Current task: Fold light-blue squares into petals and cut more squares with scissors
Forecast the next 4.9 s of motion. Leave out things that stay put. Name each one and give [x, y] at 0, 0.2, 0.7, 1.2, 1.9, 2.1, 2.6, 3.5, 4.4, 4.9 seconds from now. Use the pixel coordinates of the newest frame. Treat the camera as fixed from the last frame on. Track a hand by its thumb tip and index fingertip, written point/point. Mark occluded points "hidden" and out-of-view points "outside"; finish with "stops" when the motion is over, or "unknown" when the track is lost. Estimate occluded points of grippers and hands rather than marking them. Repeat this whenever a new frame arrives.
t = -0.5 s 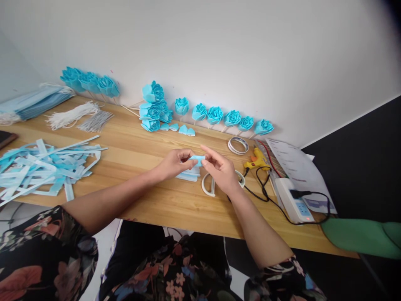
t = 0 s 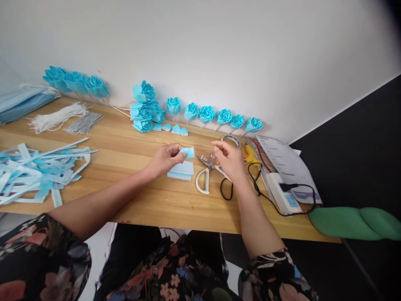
left hand: [187, 154]/[182, 159] [186, 151]/[180, 156] [187, 151]/[180, 156] [191, 156]/[184, 160] [194, 160]/[185, 164] [193, 158]/[187, 163] [191, 160]/[185, 165] [193, 162]/[185, 166] [188, 151]/[181, 159] [190, 152]/[183, 162]
right hand: [214, 149]/[210, 144] [213, 154]/[210, 158] [207, 160]/[206, 162] [207, 155]/[203, 154] [198, 162]/[190, 160] [198, 161]/[190, 160] [200, 159]/[194, 147] [200, 156]/[197, 144] [206, 158]/[204, 159] [210, 150]/[206, 150]

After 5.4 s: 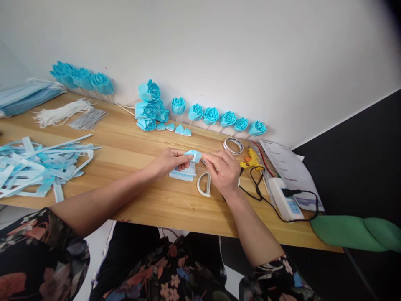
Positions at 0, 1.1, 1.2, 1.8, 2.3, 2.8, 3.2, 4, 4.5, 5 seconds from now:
left hand: [195, 156]/[188, 167] [194, 154]/[186, 166] [195, 157]/[185, 167] [196, 161]/[188, 165] [195, 159]/[192, 162] [192, 152]/[186, 157] [192, 152]/[185, 158] [194, 156]/[188, 163] stops
right hand: [206, 160]/[199, 156] [206, 158]/[200, 150] [205, 158]/[201, 145] [201, 158]/[200, 143] [198, 161]/[197, 145] [211, 159]/[208, 160] [207, 161]/[206, 162] [208, 159]/[202, 155] [207, 159]/[199, 155] [204, 159]/[196, 156]

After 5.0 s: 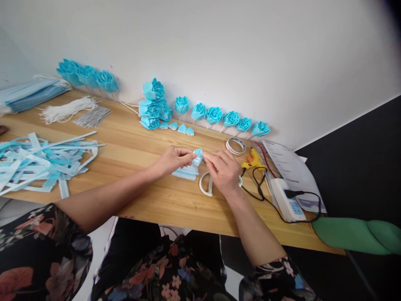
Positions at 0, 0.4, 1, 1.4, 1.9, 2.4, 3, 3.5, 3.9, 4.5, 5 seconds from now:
light-blue folded petal: [197, 156] [197, 156] [199, 154] [201, 156] [201, 156] [202, 156] [200, 132] [203, 131] [203, 131] [198, 132] [200, 131]
left hand: [199, 156]/[191, 164] [199, 155]/[192, 164] [198, 154]/[192, 164] [197, 155]/[193, 163] [198, 160]/[193, 163] [199, 156]/[193, 159] [195, 135]/[192, 138] [195, 134]/[191, 134] [168, 130]/[172, 129] [171, 131]/[173, 134] [179, 135]/[183, 129]
right hand: [207, 158]/[200, 155] [205, 159]/[199, 156] [213, 153]/[208, 142] [202, 160]/[201, 145] [202, 159]/[201, 144] [202, 159]/[200, 147] [219, 148]/[214, 141] [220, 148]/[215, 142] [212, 142]/[205, 136] [200, 133]/[196, 129] [201, 140]/[194, 136]

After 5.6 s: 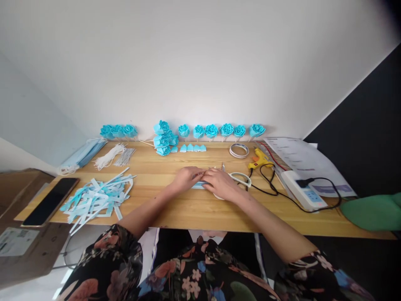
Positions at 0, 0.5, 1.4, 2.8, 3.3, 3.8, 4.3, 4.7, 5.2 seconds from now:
light-blue fabric square: [198, 185] [199, 183] [198, 169] [199, 163] [199, 163] [199, 161] [202, 165] [205, 162] [198, 159]
left hand: [203, 175]/[207, 173] [201, 175]/[206, 173] [196, 168]/[196, 159] [200, 163]/[203, 163] [201, 164]/[202, 161] [202, 165]/[201, 158] [200, 169]/[202, 157] [203, 164]/[202, 156] [197, 159]/[198, 164]
right hand: [203, 184]/[201, 183] [203, 182]/[205, 182] [207, 161]/[204, 163] [207, 167]/[202, 169] [208, 164]/[208, 165] [209, 164]/[209, 162] [206, 169]/[204, 156] [207, 167]/[206, 152] [223, 153]/[221, 141]

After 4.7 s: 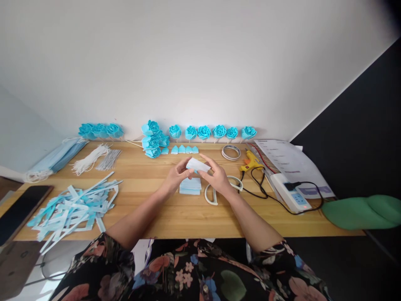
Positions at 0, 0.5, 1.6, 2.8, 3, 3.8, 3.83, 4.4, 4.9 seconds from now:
light-blue fabric square: [197, 166] [189, 164] [191, 164] [192, 164] [191, 164] [195, 167] [195, 167] [197, 166] [197, 173]
left hand: [195, 169]/[194, 160] [189, 164]/[190, 169] [192, 167]/[190, 174] [195, 171]/[192, 177] [195, 170]/[191, 176] [195, 172]/[189, 180] [196, 172]/[189, 180] [194, 169]/[191, 178] [198, 174]/[192, 184]
right hand: [199, 172]/[199, 155] [216, 157]/[214, 144] [197, 174]/[193, 174] [198, 169]/[197, 159] [199, 168]/[196, 158] [198, 169]/[195, 159] [198, 170]/[195, 159] [197, 172]/[196, 159] [196, 172]/[197, 171]

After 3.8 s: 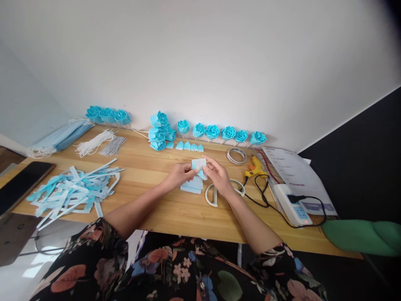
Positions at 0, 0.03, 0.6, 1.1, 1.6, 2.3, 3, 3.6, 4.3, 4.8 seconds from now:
light-blue fabric square: [199, 166] [199, 166] [202, 165] [202, 172] stops
right hand: [203, 168]/[201, 157] [203, 169]/[200, 157] [201, 171]/[201, 157] [201, 171]/[201, 169] [207, 171]/[198, 171] [202, 171]/[198, 162] [203, 169]/[200, 161] [201, 170]/[198, 163] [201, 173]/[198, 159] [203, 170]/[201, 157]

